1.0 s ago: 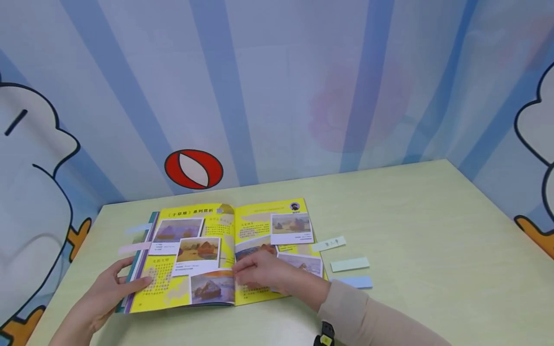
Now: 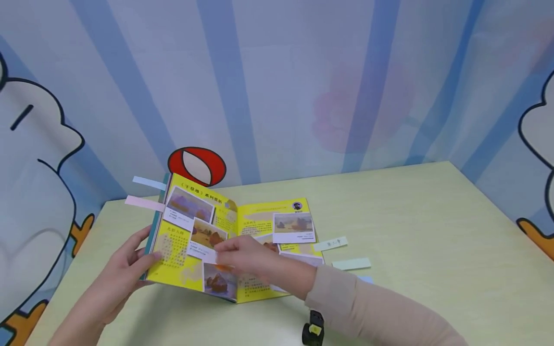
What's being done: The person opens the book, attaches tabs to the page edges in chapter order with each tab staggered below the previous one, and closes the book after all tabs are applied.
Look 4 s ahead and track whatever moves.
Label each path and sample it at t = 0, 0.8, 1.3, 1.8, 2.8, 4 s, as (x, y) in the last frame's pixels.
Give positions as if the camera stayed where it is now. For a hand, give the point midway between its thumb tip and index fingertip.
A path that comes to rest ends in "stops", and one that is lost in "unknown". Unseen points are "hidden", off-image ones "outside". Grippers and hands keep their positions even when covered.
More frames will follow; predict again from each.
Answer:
illustrated art book with tabs: (234, 248) (245, 242) (261, 240) (268, 241) (277, 240) (282, 246)
left hand: (167, 232) (218, 232) (247, 243) (266, 257) (276, 281) unknown
right hand: (218, 247) (216, 224) (237, 215) (262, 212) (303, 228) unknown

